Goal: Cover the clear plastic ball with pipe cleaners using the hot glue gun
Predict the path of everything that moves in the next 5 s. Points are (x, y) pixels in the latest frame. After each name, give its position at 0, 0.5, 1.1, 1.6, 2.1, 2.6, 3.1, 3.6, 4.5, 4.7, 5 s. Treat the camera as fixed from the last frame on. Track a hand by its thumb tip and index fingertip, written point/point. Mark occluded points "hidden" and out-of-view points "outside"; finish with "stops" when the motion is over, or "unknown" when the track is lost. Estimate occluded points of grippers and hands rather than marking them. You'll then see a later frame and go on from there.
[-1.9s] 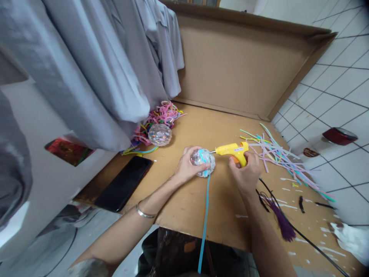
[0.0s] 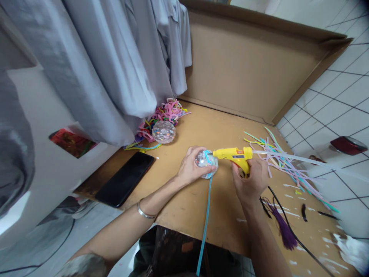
yellow hot glue gun: (235, 155) (236, 155) (236, 155) (235, 155) (236, 156) (235, 156) (236, 156) (235, 156) (245, 160) (243, 161) (250, 164)
left hand: (214, 169)/(207, 151) (214, 169)/(207, 150) (213, 169)/(206, 151) (214, 169)/(207, 151) (214, 168)/(207, 151) (214, 169)/(207, 151) (213, 169)/(207, 151) (214, 170)/(207, 151) (214, 170)/(209, 153) (215, 174)/(212, 155) (217, 176)/(214, 157)
right hand: (235, 161)/(242, 161) (236, 161)/(243, 162) (236, 161)/(243, 161) (236, 162)/(242, 161) (238, 161)/(244, 161) (238, 163)/(242, 161) (238, 163)/(242, 161) (238, 162)/(242, 162) (244, 161)/(250, 163) (242, 161)/(248, 164) (228, 162)/(224, 162)

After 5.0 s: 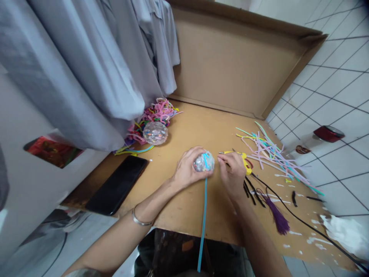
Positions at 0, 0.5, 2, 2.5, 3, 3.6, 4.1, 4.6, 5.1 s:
clear plastic ball with blue strips: (204, 163) (203, 164) (203, 164) (203, 164) (204, 162) (196, 155) (201, 161) stops
long blue pipe cleaner: (204, 220) (204, 220) (204, 220) (204, 220) (204, 220) (204, 213) (235, 214) (222, 206) (215, 211)
left hand: (211, 173)/(207, 154) (211, 174)/(208, 155) (209, 173)/(208, 155) (210, 173)/(208, 156) (210, 172)/(206, 155) (202, 156)/(193, 145) (207, 167)/(201, 151) (207, 166)/(202, 151) (209, 167)/(205, 153)
right hand: (221, 158)/(217, 159) (213, 160)/(209, 161) (210, 160)/(208, 163) (210, 160)/(208, 163) (219, 157)/(215, 160) (208, 165)/(210, 167) (219, 163)/(217, 161) (220, 159)/(219, 157) (210, 169)/(203, 163)

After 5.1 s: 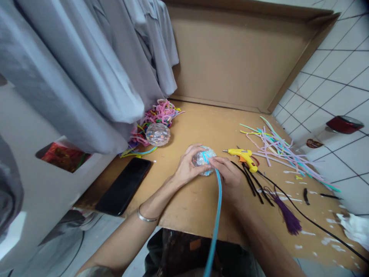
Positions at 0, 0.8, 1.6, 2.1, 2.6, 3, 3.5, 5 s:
long blue pipe cleaner: (219, 212) (230, 211) (245, 213) (246, 212) (244, 212) (243, 213) (242, 214) (239, 215)
right hand: (213, 168)/(205, 163) (211, 167)/(204, 162) (210, 165)/(202, 161) (209, 165)/(202, 164) (209, 164)/(201, 163) (209, 165)/(201, 163) (208, 164)/(202, 163) (211, 161)/(210, 164)

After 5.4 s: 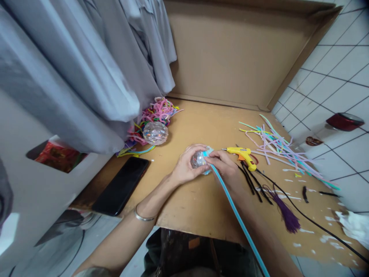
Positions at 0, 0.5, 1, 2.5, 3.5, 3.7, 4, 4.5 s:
long blue pipe cleaner: (236, 214) (237, 213) (236, 213) (235, 213) (238, 212) (250, 211) (235, 212) (223, 211)
left hand: (211, 168)/(207, 151) (211, 168)/(208, 152) (210, 168)/(207, 153) (209, 167)/(207, 153) (208, 173)/(208, 151) stops

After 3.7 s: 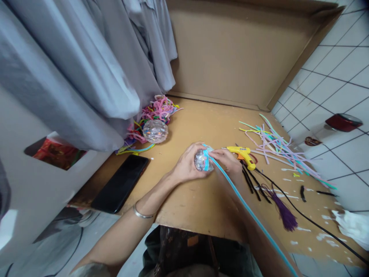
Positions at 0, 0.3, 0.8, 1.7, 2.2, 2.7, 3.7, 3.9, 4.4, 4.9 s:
clear plastic ball with blue strips: (204, 159) (203, 159) (202, 159) (202, 159) (203, 160) (202, 158) (204, 163) (207, 164) (212, 166) (214, 169)
long blue pipe cleaner: (249, 209) (234, 210) (223, 209) (234, 210) (234, 210) (236, 211) (230, 210) (215, 210) (219, 210) (221, 210)
left hand: (209, 172)/(208, 150) (209, 173)/(207, 150) (208, 174)/(206, 150) (208, 173)/(205, 150) (210, 173)/(206, 150) (206, 172)/(205, 150) (208, 176)/(210, 154) (209, 179)/(212, 159) (212, 183)/(217, 168) (213, 186)/(220, 177)
right hand: (212, 160)/(206, 157) (212, 159)/(208, 158) (211, 164)/(205, 161) (212, 162)/(207, 160) (215, 163)/(210, 158) (212, 165)/(204, 166) (218, 159)/(213, 157) (220, 157)/(214, 155) (223, 155)/(213, 154) (226, 157)/(215, 160)

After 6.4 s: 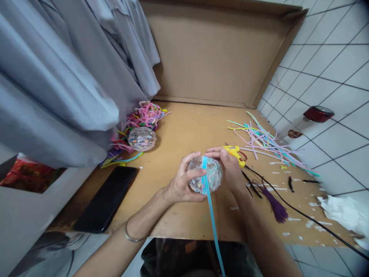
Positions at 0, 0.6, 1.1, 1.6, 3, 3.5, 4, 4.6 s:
clear plastic ball with blue strips: (205, 175) (203, 172) (202, 170) stops
left hand: (209, 196)/(206, 174) (208, 191)/(207, 170) (205, 187)/(206, 169) (203, 185)/(204, 165) (204, 186)/(203, 163) (203, 184)/(202, 162) (202, 186)/(203, 164) (203, 185)/(206, 170)
right hand: (222, 150)/(205, 157) (215, 157)/(202, 163) (216, 151)/(203, 155) (213, 151)/(202, 153) (210, 155)/(198, 159) (209, 155)/(197, 158) (211, 155)/(198, 158) (213, 154)/(200, 157)

